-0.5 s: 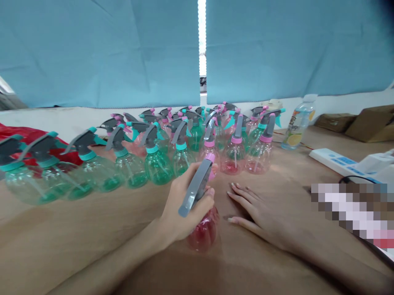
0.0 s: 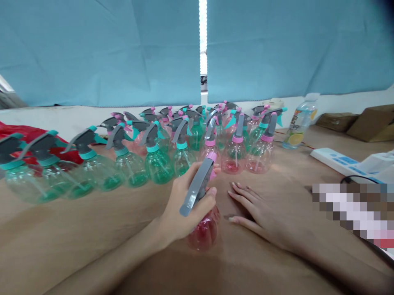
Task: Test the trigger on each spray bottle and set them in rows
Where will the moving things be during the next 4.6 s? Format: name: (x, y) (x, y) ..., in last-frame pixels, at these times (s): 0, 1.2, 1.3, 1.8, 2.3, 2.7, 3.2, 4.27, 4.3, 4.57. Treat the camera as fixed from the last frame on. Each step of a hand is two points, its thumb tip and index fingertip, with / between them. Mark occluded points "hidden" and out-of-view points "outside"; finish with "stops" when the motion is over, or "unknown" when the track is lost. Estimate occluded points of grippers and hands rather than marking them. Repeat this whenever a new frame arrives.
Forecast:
left hand: (213, 190)/(220, 172) (211, 196)/(216, 181) (210, 196)/(212, 185) (212, 195)/(217, 182) (212, 192)/(216, 174) (212, 194)/(222, 177) (213, 194)/(221, 173) (212, 197)/(225, 175) (212, 197)/(225, 177) (210, 198)/(220, 179)

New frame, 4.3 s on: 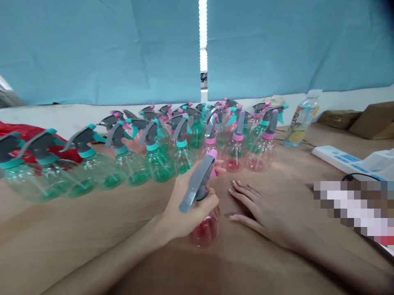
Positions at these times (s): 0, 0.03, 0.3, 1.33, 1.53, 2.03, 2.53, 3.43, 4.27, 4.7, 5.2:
pink spray bottle: (203, 207) (203, 207) (202, 208) (204, 204) (204, 204) (203, 204) (203, 206) (204, 207) (263, 199) (315, 147) (293, 141)
left hand: (212, 195)/(226, 173) (212, 195)/(225, 175) (210, 196)/(221, 177) (214, 186)/(213, 178) (213, 185)/(211, 180) (213, 187)/(217, 173) (215, 188)/(218, 182) (214, 186)/(214, 178) (288, 179)/(262, 147) (263, 206)/(269, 183) (262, 206)/(262, 191)

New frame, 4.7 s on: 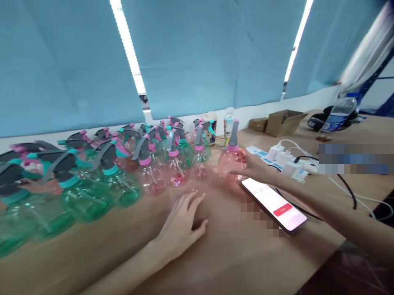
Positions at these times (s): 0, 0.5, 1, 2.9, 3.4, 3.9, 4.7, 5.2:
pink spray bottle: (232, 156) (223, 152) hidden hidden hidden hidden (214, 162) (214, 162)
left hand: (201, 219)/(204, 195) (202, 219)/(204, 203) (202, 218)/(204, 203) outside unknown
right hand: (226, 173)/(228, 153) (220, 165)/(223, 149) unknown

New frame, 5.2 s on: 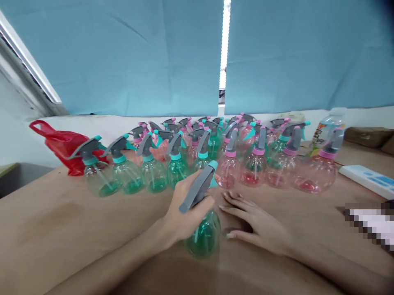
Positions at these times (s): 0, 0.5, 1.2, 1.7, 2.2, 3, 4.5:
green spray bottle: (201, 218) (202, 216) (203, 214) (203, 211) (204, 211) (202, 211) (202, 206)
left hand: (210, 196)/(211, 195) (209, 196)/(213, 191) (212, 193)/(212, 188) (213, 194)/(214, 187) (215, 193)/(213, 186) (209, 194)/(213, 190) (213, 191)/(219, 167)

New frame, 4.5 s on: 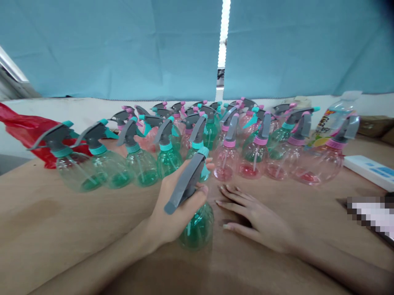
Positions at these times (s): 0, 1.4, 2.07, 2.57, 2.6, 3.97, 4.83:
green spray bottle: (195, 207) (195, 207) (193, 208) (192, 208) (192, 207) (195, 204) (207, 201)
left hand: (207, 189)/(215, 161) (208, 186)/(212, 159) (199, 189)/(213, 174) unknown

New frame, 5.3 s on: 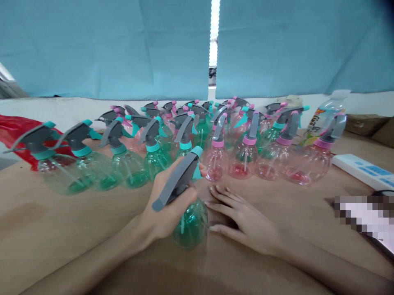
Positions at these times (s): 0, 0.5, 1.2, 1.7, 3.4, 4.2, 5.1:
green spray bottle: (188, 206) (186, 207) (190, 208) (191, 207) hidden (187, 211) (130, 231)
left hand: (191, 186)/(196, 183) (193, 187)/(197, 182) (201, 185)/(199, 184) (199, 186)/(197, 185) unknown

